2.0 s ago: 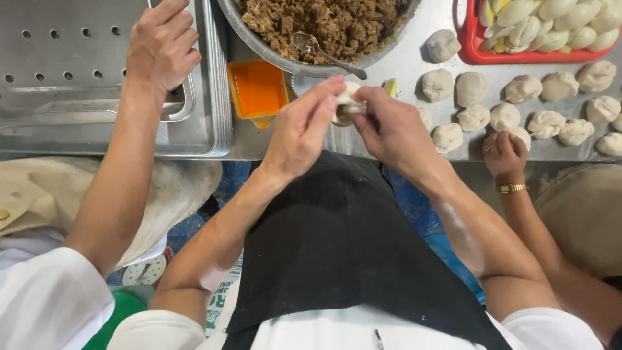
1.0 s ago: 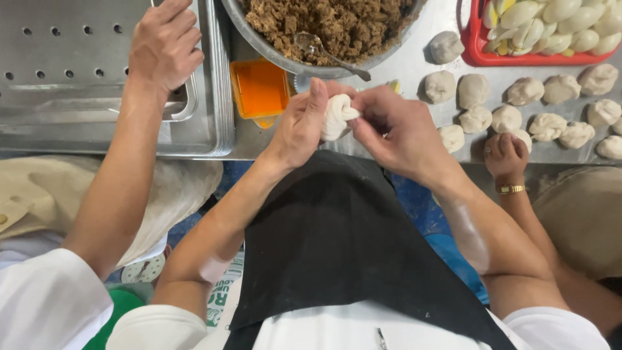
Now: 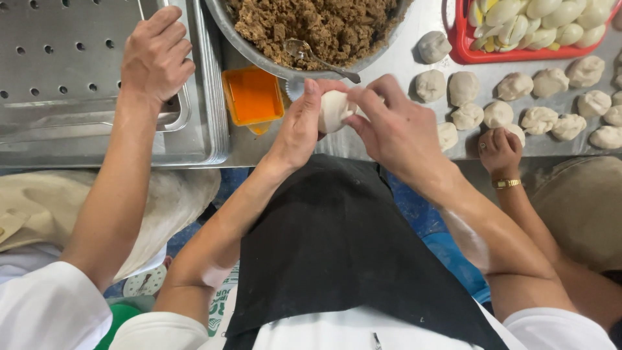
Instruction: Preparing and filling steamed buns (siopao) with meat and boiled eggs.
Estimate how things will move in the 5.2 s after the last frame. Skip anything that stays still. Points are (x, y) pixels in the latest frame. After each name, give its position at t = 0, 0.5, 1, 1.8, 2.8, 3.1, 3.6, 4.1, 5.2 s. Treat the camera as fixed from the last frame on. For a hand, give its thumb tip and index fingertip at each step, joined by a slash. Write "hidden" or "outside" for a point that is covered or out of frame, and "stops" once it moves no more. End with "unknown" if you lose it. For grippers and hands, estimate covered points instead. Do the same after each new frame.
white filled bun: (334, 111) (338, 119) (327, 114) (360, 103) (354, 112) (322, 115) (331, 121) (344, 113) (298, 78)
white paper liner: hidden hidden hidden hidden (318, 107) (318, 107) (306, 118) (319, 116) (240, 97)
left hand: (306, 83)/(347, 94) (321, 92)/(350, 91) (290, 56)/(356, 90) (288, 68)/(335, 50) (317, 129)/(313, 109) (295, 118)/(296, 117) (289, 101)/(321, 107) (279, 105)/(315, 115) (231, 74)/(277, 63)
right hand: (348, 117)/(352, 101) (354, 127)/(360, 121) (342, 141)/(322, 91) (366, 127)/(364, 77) (349, 125)/(354, 100) (329, 127)/(323, 107) (334, 132)/(335, 106) (344, 126)/(350, 100) (293, 97)/(308, 40)

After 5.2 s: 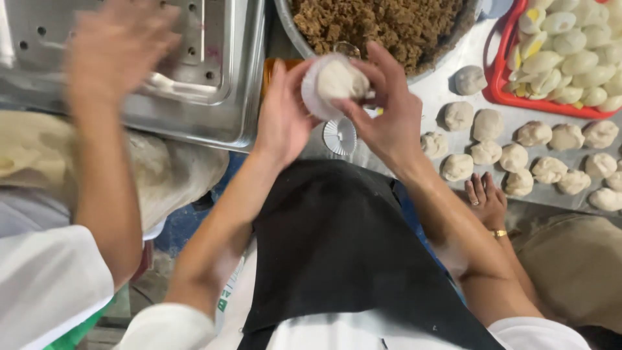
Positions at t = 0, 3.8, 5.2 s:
white filled bun: (341, 82) hidden outside
white dough piece for a bun: (434, 145) hidden (338, 109)
left hand: (276, 65)/(320, 63) (164, 61)/(188, 43) (302, 32)/(374, 19)

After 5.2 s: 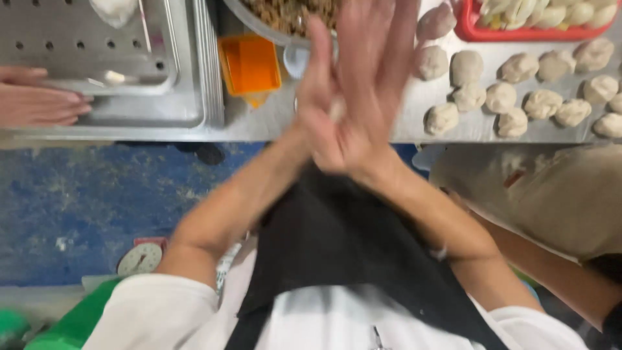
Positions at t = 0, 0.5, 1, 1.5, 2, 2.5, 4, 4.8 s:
white dough piece for a bun: (336, 109) (302, 111) (324, 137) (311, 133) (267, 103) (265, 72) (247, 38) (295, 29)
metal spoon: (330, 43) (330, 43) (330, 43) (324, 56) (301, 12) (291, 34) (308, 30) outside
left hand: (288, 28)/outside (266, 14)/outside (327, 157)/(322, 151) (313, 130)/(321, 120) (257, 87)/(265, 82) (253, 57)/(264, 54) (247, 29)/(244, 14) (297, 13)/outside
right hand: (337, 81)/outside (329, 92)/(359, 5) (344, 135)/(343, 117) (340, 68)/(367, 65) (317, 32)/(316, 25) (303, 38)/(294, 39) (321, 41)/(315, 45) (350, 49)/(346, 23)

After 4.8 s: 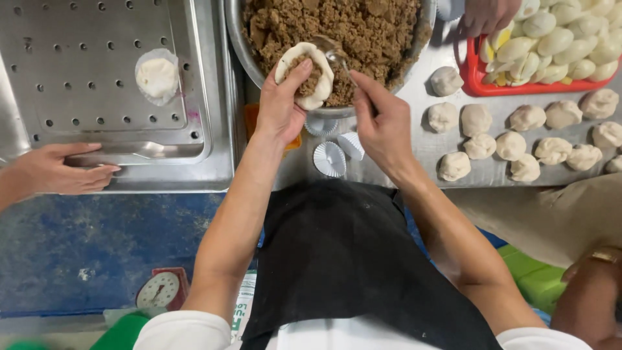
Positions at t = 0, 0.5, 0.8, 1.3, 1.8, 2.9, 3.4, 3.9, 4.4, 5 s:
white dough piece for a bun: (304, 76) (308, 81) (304, 79) (306, 76) (299, 83) (341, 104) (338, 106) (344, 118) (330, 83) (337, 96)
metal spoon: (340, 61) (347, 69) (356, 64) (361, 72) (333, 76) stops
boiled egg wedge: (396, 118) (396, 118) (396, 118) (396, 118) (396, 118) (360, 102) (343, 109) (346, 120) (331, 88) (341, 103)
left hand: (306, 62)/(307, 50) (313, 73)/(314, 59) (308, 72)/(308, 58) (304, 72)/(308, 58) (299, 81)/(301, 65) (342, 113)/(347, 85) (348, 115)/(348, 89) (351, 126)/(356, 97) (334, 94)/(324, 65) (344, 111)/(326, 75)
right hand: (354, 94)/(350, 72) (360, 96)/(355, 78) (371, 90)/(365, 72) (377, 87)/(375, 61) (408, 66)/(409, 53) (365, 114)/(376, 105) (357, 131)/(355, 114) (364, 108)/(365, 95) (349, 120)/(353, 112) (367, 111)/(374, 106)

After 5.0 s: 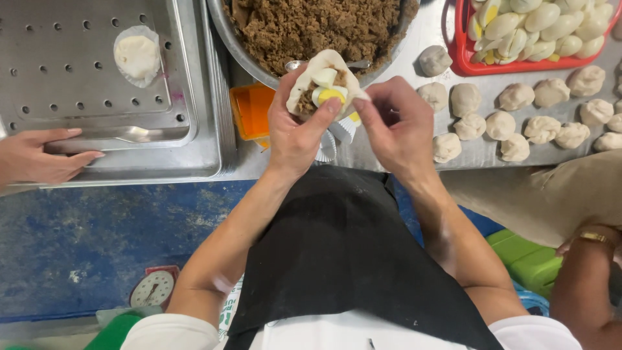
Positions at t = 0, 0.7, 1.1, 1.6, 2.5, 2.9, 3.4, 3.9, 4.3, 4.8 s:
white dough piece for a bun: (326, 87) (334, 110) (334, 118) (342, 126) (344, 128) (330, 103) (340, 104) (313, 100) (319, 108) (323, 117)
boiled egg wedge: (329, 95) (338, 114) (338, 116) (340, 124) (337, 117) (335, 114) (327, 109) (313, 101) hidden hidden
left hand: (333, 103)/(314, 66) (340, 126)/(336, 87) (339, 130)/(344, 94) (349, 132)/(360, 107) (339, 134)/(358, 104) (326, 106)/(325, 73) (329, 112)/(338, 74) (293, 121)/(303, 70) (272, 91)/(323, 89) (292, 79)/(348, 96)
right hand: (356, 103)/(364, 97) (364, 120)/(371, 111) (368, 131)/(373, 118) (366, 138)/(367, 125) (359, 137)/(355, 119) (353, 124)/(355, 106) (348, 120)/(351, 98) (338, 122)/(338, 100) (334, 118)/(337, 97) (341, 123)/(346, 100)

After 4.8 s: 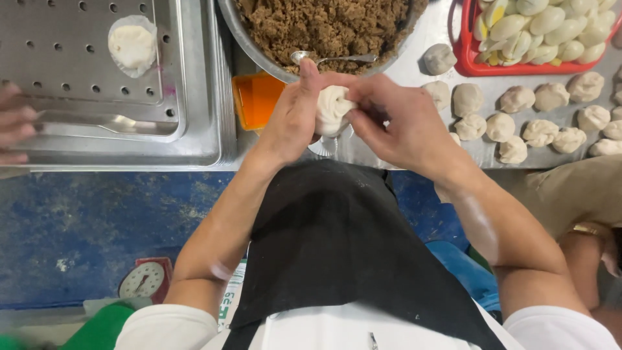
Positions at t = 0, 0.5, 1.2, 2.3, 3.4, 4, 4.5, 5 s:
white dough piece for a bun: (332, 110) (332, 93) (325, 96) (332, 98) (320, 115) (334, 122) (376, 110) (333, 163)
left hand: (305, 70)/(357, 90) (277, 65)/(337, 67) (265, 88)/(309, 59) (274, 64)/(333, 45) (290, 80)/(328, 57) (304, 81)/(342, 81) (314, 46)/(341, 11) (315, 125)/(329, 118)
right hand: (350, 117)/(357, 94) (353, 101)/(359, 84) (352, 104)/(351, 90) (311, 129)/(316, 85) (321, 118)/(317, 99) (330, 141)/(323, 102) (396, 103)/(378, 88) (333, 174)/(332, 141)

